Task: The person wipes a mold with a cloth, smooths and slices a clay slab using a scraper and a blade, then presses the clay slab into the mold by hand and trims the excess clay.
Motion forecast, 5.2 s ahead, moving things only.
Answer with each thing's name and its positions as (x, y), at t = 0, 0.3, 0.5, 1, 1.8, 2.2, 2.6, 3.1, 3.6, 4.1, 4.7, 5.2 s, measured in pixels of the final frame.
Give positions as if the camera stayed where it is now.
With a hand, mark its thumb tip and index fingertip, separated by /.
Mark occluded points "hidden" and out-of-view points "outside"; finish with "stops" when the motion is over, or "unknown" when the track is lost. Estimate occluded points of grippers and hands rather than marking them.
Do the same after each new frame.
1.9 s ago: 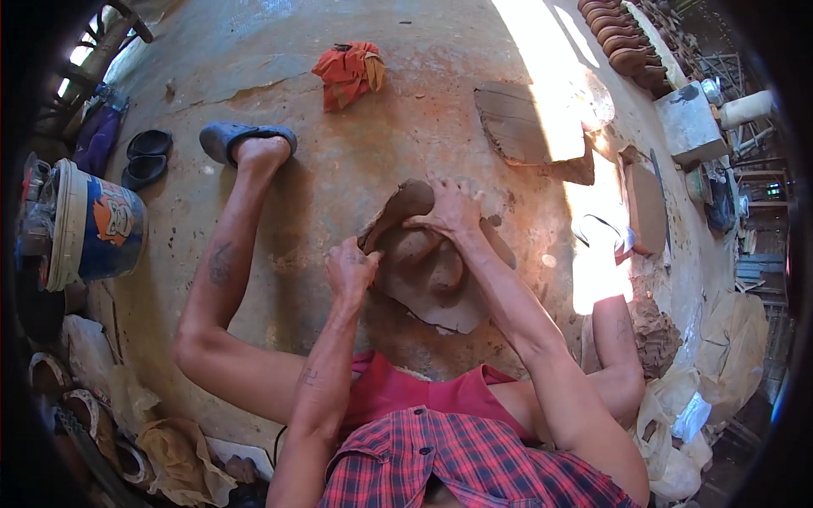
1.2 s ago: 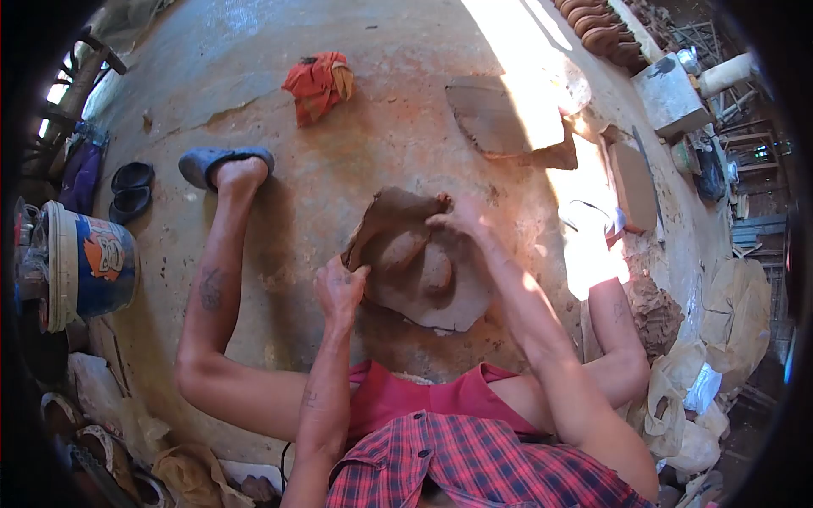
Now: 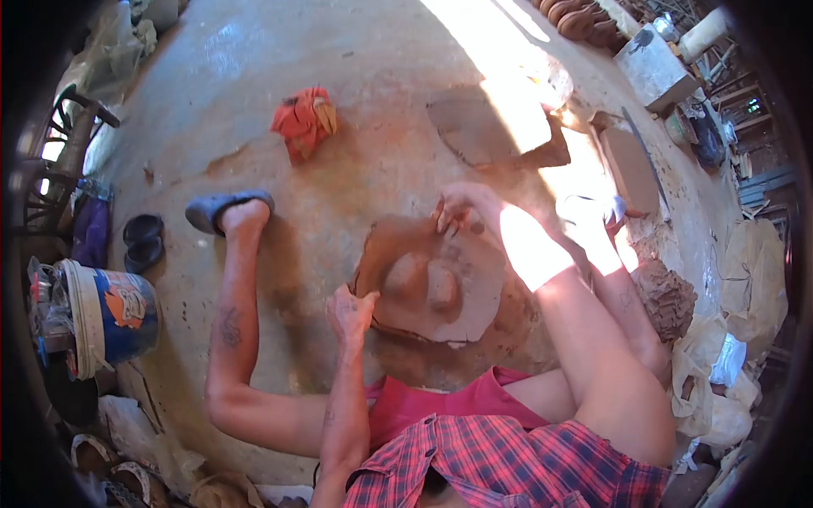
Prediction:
left hand: (377, 292)/(350, 292) (383, 303)/(355, 305) (387, 308)/(359, 314) (397, 325)/(377, 325) (411, 332)/(389, 331) (413, 332)/(389, 330) (414, 336)/(394, 332) (415, 336)/(395, 333) (415, 331)/(393, 329) (413, 332)/(389, 328) stops
right hand: (440, 236)/(437, 228) (436, 231)/(438, 223) (444, 214)/(451, 214) (476, 269)/(507, 254) (480, 285)/(512, 280) (475, 292)/(497, 289) (479, 278)/(502, 275) (473, 271)/(503, 267) (465, 257)/(501, 248) (447, 250)/(489, 220) (425, 252)/(461, 198) (409, 246)/(437, 192)

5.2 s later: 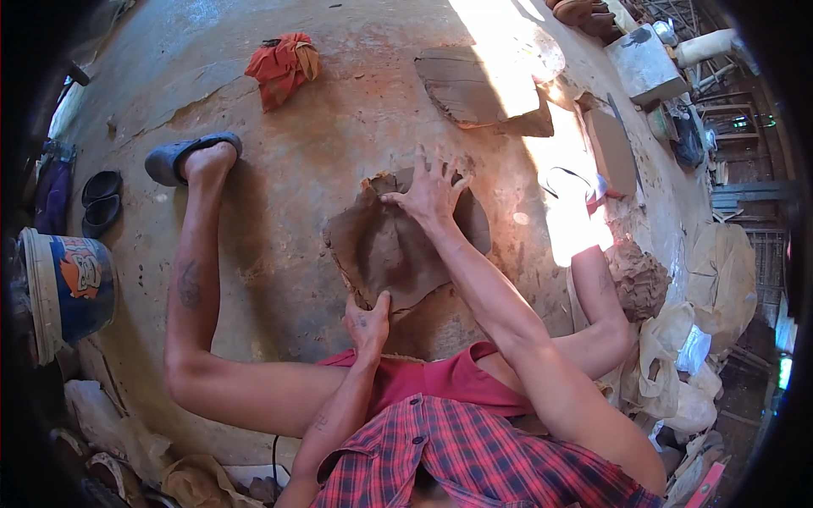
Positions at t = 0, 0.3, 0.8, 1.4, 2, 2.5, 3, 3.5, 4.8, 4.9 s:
wet clay slab: (396, 245) (403, 241) (405, 239) (406, 238) (406, 239) (401, 238) (397, 237) (406, 237) (430, 229) (427, 234)
red plastic scraper: hidden hidden hidden hidden (611, 238) (620, 223) (626, 214) (431, 172) (356, 229) (352, 240)
left hand: (386, 293)/(355, 290) (371, 284)/(348, 279) (348, 262)/(330, 254) (350, 259)/(334, 249) (351, 263)/(337, 246) (344, 254)/(327, 250) (347, 260)/(325, 249) (382, 193)/(378, 165) (361, 183)/(356, 169) (352, 179)/(345, 164)
right hand: (387, 200)/(422, 145) (389, 202)/(391, 149) (414, 190)/(407, 173) (422, 183)/(428, 174) (518, 194)/(529, 184) (592, 230)/(594, 231) (590, 229)/(591, 231) (426, 181)/(423, 168) (369, 233)/(362, 222) (364, 243)/(358, 234)

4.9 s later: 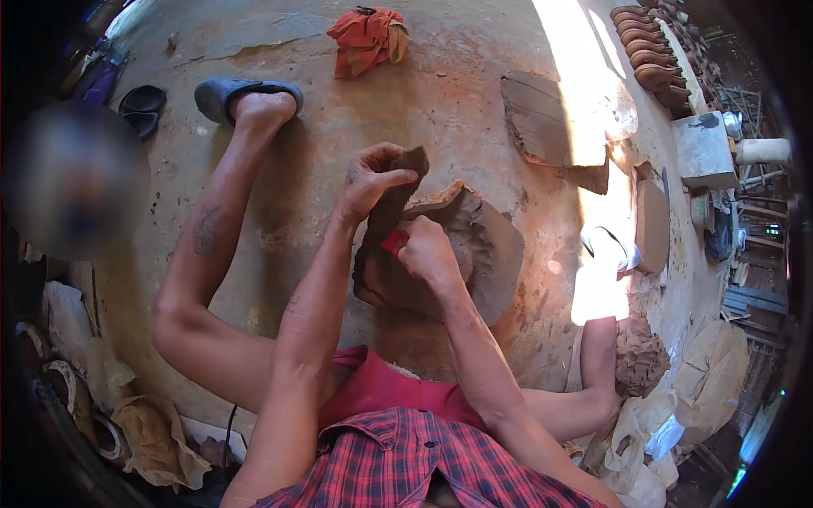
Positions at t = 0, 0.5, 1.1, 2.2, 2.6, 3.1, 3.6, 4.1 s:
wet clay slab: (473, 259) (450, 268) (450, 268) (450, 239) (494, 253) (461, 250) (464, 258) (505, 258)
terracotta mold: (441, 210) (441, 210) (441, 210) (451, 265) (473, 263) stops
red plastic scraper: (395, 241) (398, 310) (573, 285) (592, 281) (532, 228) (502, 223) (479, 215) (432, 248)
long narrow clay strip: (395, 198) (356, 224) (611, 237) hidden hidden hidden hidden hidden
wide clay offcut: hidden hidden hidden hidden hidden (500, 200) (498, 185) (442, 188)
left hand: (414, 178)/(411, 160) (344, 171)/(330, 154) (578, 232)/(592, 178) (421, 301)/(420, 298) (488, 208)/(495, 177) (496, 204)/(510, 194) (504, 198)/(515, 186) (498, 174)/(508, 155)
right hand: (403, 247)/(398, 235) (407, 311)/(400, 303) (533, 255)/(537, 239) (583, 281)/(583, 279) (518, 227)/(513, 225) (494, 225)/(498, 215) (476, 221)/(474, 208) (431, 247)/(431, 237)

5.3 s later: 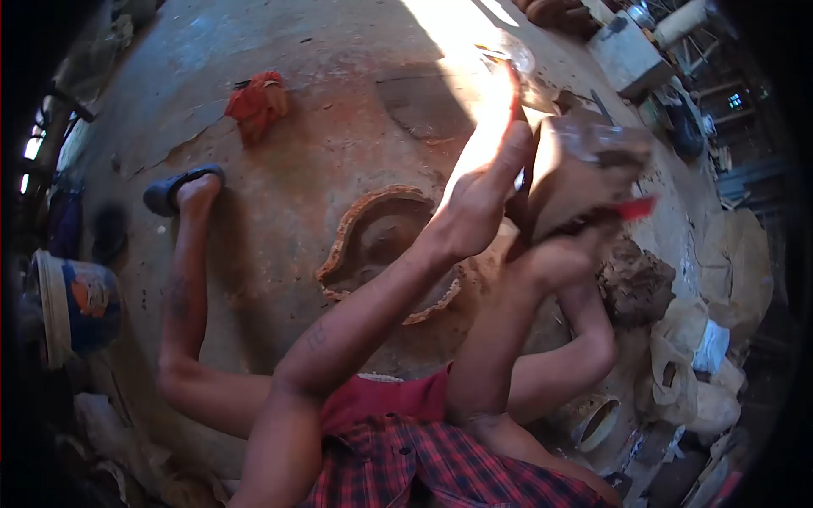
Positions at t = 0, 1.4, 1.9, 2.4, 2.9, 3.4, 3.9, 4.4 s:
wet clay slab: (384, 241) (387, 245) (350, 267) (381, 230) (384, 238) stops
terracotta mold: (384, 248) (393, 244) (365, 246) (377, 239) (384, 241) stops
red plastic scraper: (631, 210) (501, 221) (341, 232) (316, 247) (357, 309) (471, 215) (491, 245) (475, 262)
wide clay offcut: (578, 171) (639, 281) stops
small clay scrap: hidden hidden hidden (318, 262) (318, 262) (327, 296) (305, 295) (466, 274)
left hand: (514, 119)/(515, 92) (390, 175)/(385, 172) (324, 274)/(312, 277) (394, 303)/(378, 304) (400, 304)/(387, 303) (327, 300)/(315, 282) (310, 297)/(306, 285) (452, 231)/(483, 243)
right hand: (608, 208)/(610, 180) (510, 231)/(507, 224) (353, 241)/(353, 231) (329, 255)/(331, 250) (367, 311)/(372, 304) (470, 231)/(476, 227) (495, 249)/(498, 253) (460, 278)/(487, 238)

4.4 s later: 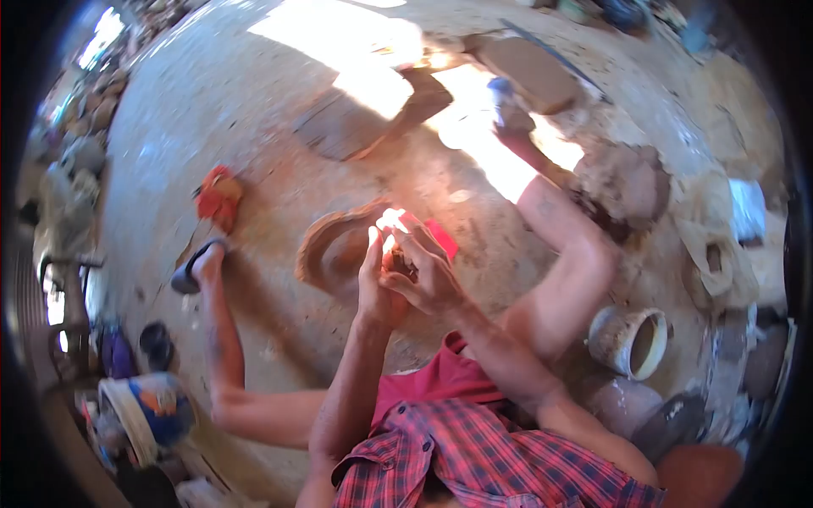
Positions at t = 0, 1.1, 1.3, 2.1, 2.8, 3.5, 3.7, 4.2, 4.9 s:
wet clay slab: (343, 254) (343, 254) (358, 261) (354, 260) (337, 269) (342, 249) stops
red plastic scraper: (442, 240) (442, 240) (442, 240) (433, 241) (327, 245) (352, 285) (340, 261) (357, 229) (399, 274)
small lump of clay trimmings: hidden hidden hidden hidden hidden (334, 274) (314, 275) (376, 275) (381, 270)
left hand: (364, 232)/(406, 226) (278, 220)/(269, 212) (288, 257)/(295, 256) (323, 311)/(322, 308) (345, 284)/(293, 259) (341, 287)/(308, 258) (328, 283)/(310, 264) (392, 272)/(372, 271) (383, 290)/(377, 258)
right hand: (379, 269)/(389, 225) (651, 168)/(666, 161) (655, 165)/(665, 160) (427, 236)/(429, 219) (334, 241)/(330, 239) (347, 276)/(340, 274) (347, 255)/(340, 247) (372, 221)/(356, 217) (397, 263)/(397, 263)

